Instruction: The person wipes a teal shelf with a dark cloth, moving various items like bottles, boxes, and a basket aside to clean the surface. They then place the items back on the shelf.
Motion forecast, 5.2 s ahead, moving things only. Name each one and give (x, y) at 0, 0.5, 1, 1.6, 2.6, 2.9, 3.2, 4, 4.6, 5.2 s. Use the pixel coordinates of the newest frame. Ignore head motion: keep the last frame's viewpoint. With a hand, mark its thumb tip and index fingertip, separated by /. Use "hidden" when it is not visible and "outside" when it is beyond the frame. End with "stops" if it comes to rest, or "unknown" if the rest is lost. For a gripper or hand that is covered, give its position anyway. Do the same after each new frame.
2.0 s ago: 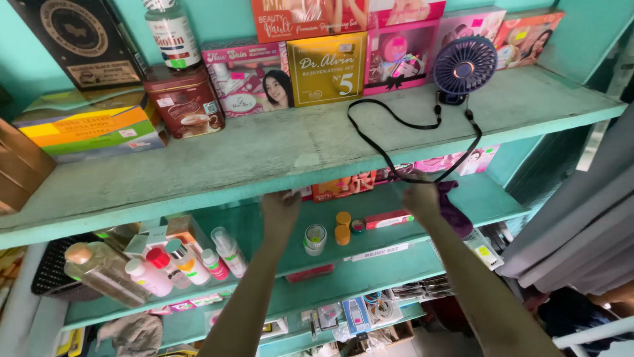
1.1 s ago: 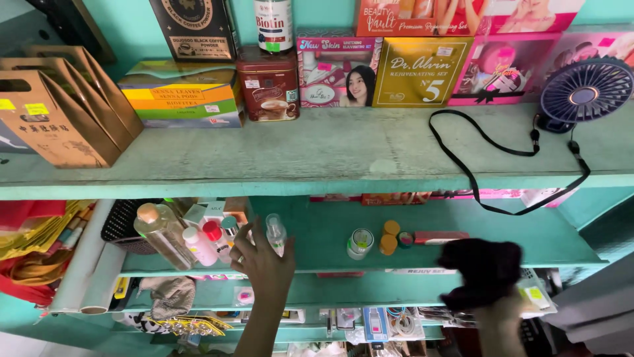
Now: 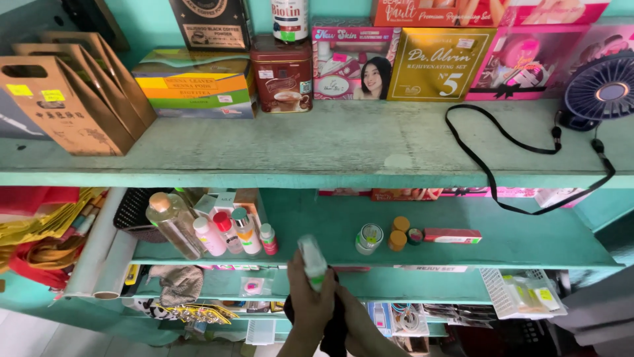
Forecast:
dark cloth: (332, 322) (322, 268) (322, 264) (356, 313) (342, 318) (326, 300) (315, 276) (275, 255) (309, 284) (340, 312)
white spray bottle with clear cap: (314, 264) (320, 286) (326, 311) (326, 229) (360, 205) stops
small red bottle with pale cap: (268, 240) (268, 240) (268, 240) (268, 240) (268, 240) (266, 236) (263, 240) (300, 279) (302, 259) (317, 226)
left hand: (332, 277)/(306, 252) (321, 296)/(330, 281) (320, 278)/(299, 251) (324, 218)/(319, 211) (303, 232)/(272, 226) (277, 243)/(246, 245) (272, 242)/(252, 243) (296, 285)/(293, 272) (297, 285)/(309, 275) (328, 232)/(317, 220)
right hand: (340, 287)/(322, 287) (323, 283)/(323, 247) (341, 265)/(330, 253) (362, 326)/(359, 300) (361, 303)/(352, 289) (347, 287)/(339, 276) (334, 261)/(326, 249) (286, 244)/(285, 228) (327, 319)/(310, 299) (354, 313)/(353, 290)

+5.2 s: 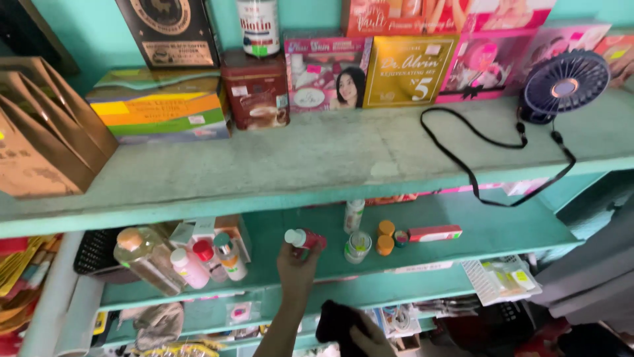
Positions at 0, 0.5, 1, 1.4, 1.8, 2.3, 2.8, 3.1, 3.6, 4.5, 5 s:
dark cloth: (339, 325) (293, 238) (297, 232) (276, 243) (297, 290) (321, 342) (308, 314) (306, 288) (286, 267) (297, 270) (279, 292)
small red bottle with pale cap: (306, 240) (244, 325) outside (222, 339) (321, 232) (336, 224) stops
white and orange bottle with silver cap: (230, 257) (230, 257) (230, 257) (230, 257) (230, 257) (230, 257) (238, 250) (260, 266) (279, 298) (304, 326) (280, 258)
left hand: (319, 245)/(307, 234) (264, 318)/(242, 302) outside/(243, 345) (246, 328)/(219, 321) (332, 241)/(321, 224) (318, 240)/(302, 215) (249, 254)/(225, 240) (268, 270)/(246, 253) (292, 298)/(249, 278) (292, 318)/(299, 297) (238, 319)/(281, 286)
right hand: (352, 323)/(348, 300) (283, 239)/(300, 214) (259, 226)/(263, 214) (278, 256)/(273, 238) (305, 356)/outside (329, 344)/(319, 323) (322, 306)/(310, 292) (317, 281)/(305, 260) (294, 259)/(291, 246) (299, 272)/(305, 249) (279, 338)/(271, 314)

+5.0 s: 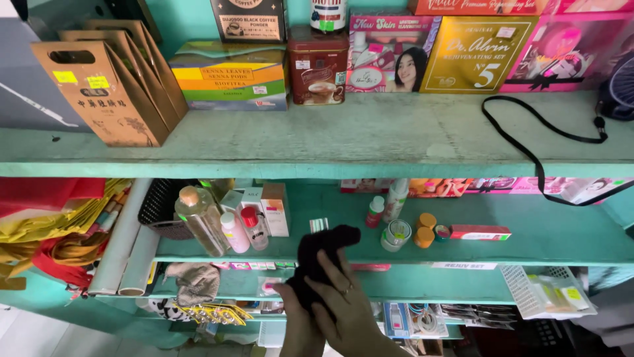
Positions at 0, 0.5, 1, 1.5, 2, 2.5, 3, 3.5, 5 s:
dark cloth: (319, 263) (335, 308) (378, 305) (383, 309) (362, 307) (336, 245) (317, 292) (293, 270) (301, 218)
white and orange bottle with silver cap: (320, 234) (325, 256) (356, 247) (376, 215) (372, 219) stops
tall white box with orange top: (275, 208) (275, 208) (275, 208) (275, 208) (285, 208) (284, 234) (283, 265) hidden (260, 336)
left hand: (277, 285)/(317, 262) (308, 272)/(344, 278) (364, 261)/(355, 242) (384, 234)/(368, 208) (286, 208)/(279, 179) (338, 259)/(326, 236) (299, 265)/(274, 250) (268, 255)/(284, 241) (228, 323)/(222, 315)
right hand: (316, 305)/(310, 281) (355, 354)/(346, 344) (386, 299)/(386, 282) (404, 309)/(398, 293) (389, 300)/(381, 282) (339, 260)/(342, 236) (330, 294)/(327, 271) (304, 301)/(288, 281) (294, 235)/(286, 224)

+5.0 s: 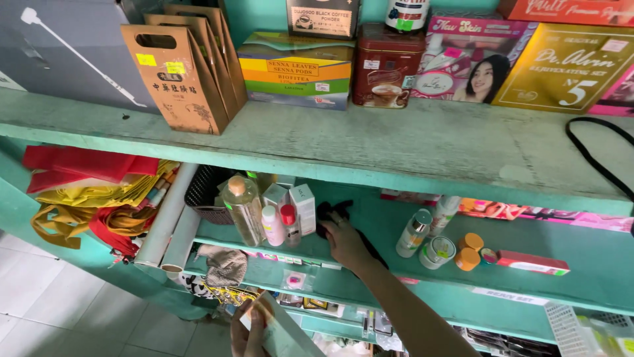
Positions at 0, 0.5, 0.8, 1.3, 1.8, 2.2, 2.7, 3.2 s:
dark cloth: (337, 218) (340, 227) (342, 256) (368, 314) (372, 321) (370, 327) (388, 314) (398, 292)
tall white box with orange top: (283, 329) (311, 299) (321, 300) (356, 241) (397, 205) (399, 211) stops
small white box: (303, 208) (303, 208) (303, 208) (303, 208) (303, 208) (303, 208) (345, 210) (392, 320)
left hand: (255, 312)/(249, 302) (284, 268)/(287, 257) (287, 268)/(294, 258) (346, 224)/(334, 205) (406, 198)/(394, 180) (391, 211)/(364, 170) (334, 217)/(335, 198) (383, 315)/(374, 277)
right hand: (328, 234)/(322, 222) (334, 244)/(326, 228) (341, 259)/(335, 247) (384, 313)/(383, 300) (379, 330)/(369, 313) (384, 323)/(376, 308) (408, 312)/(403, 288) (402, 280)/(396, 263)

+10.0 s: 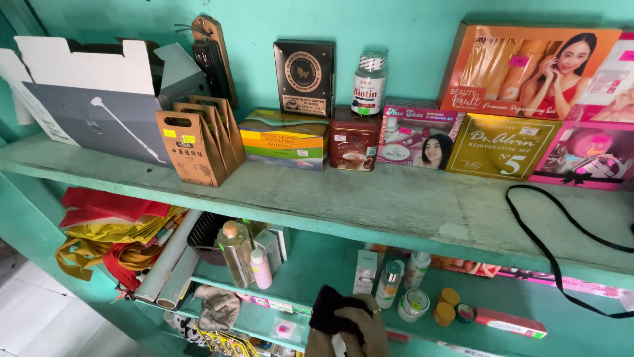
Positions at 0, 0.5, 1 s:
dark cloth: (334, 310) (332, 323) (318, 320)
clear bottle with red cap: (306, 318) (327, 353) (299, 349)

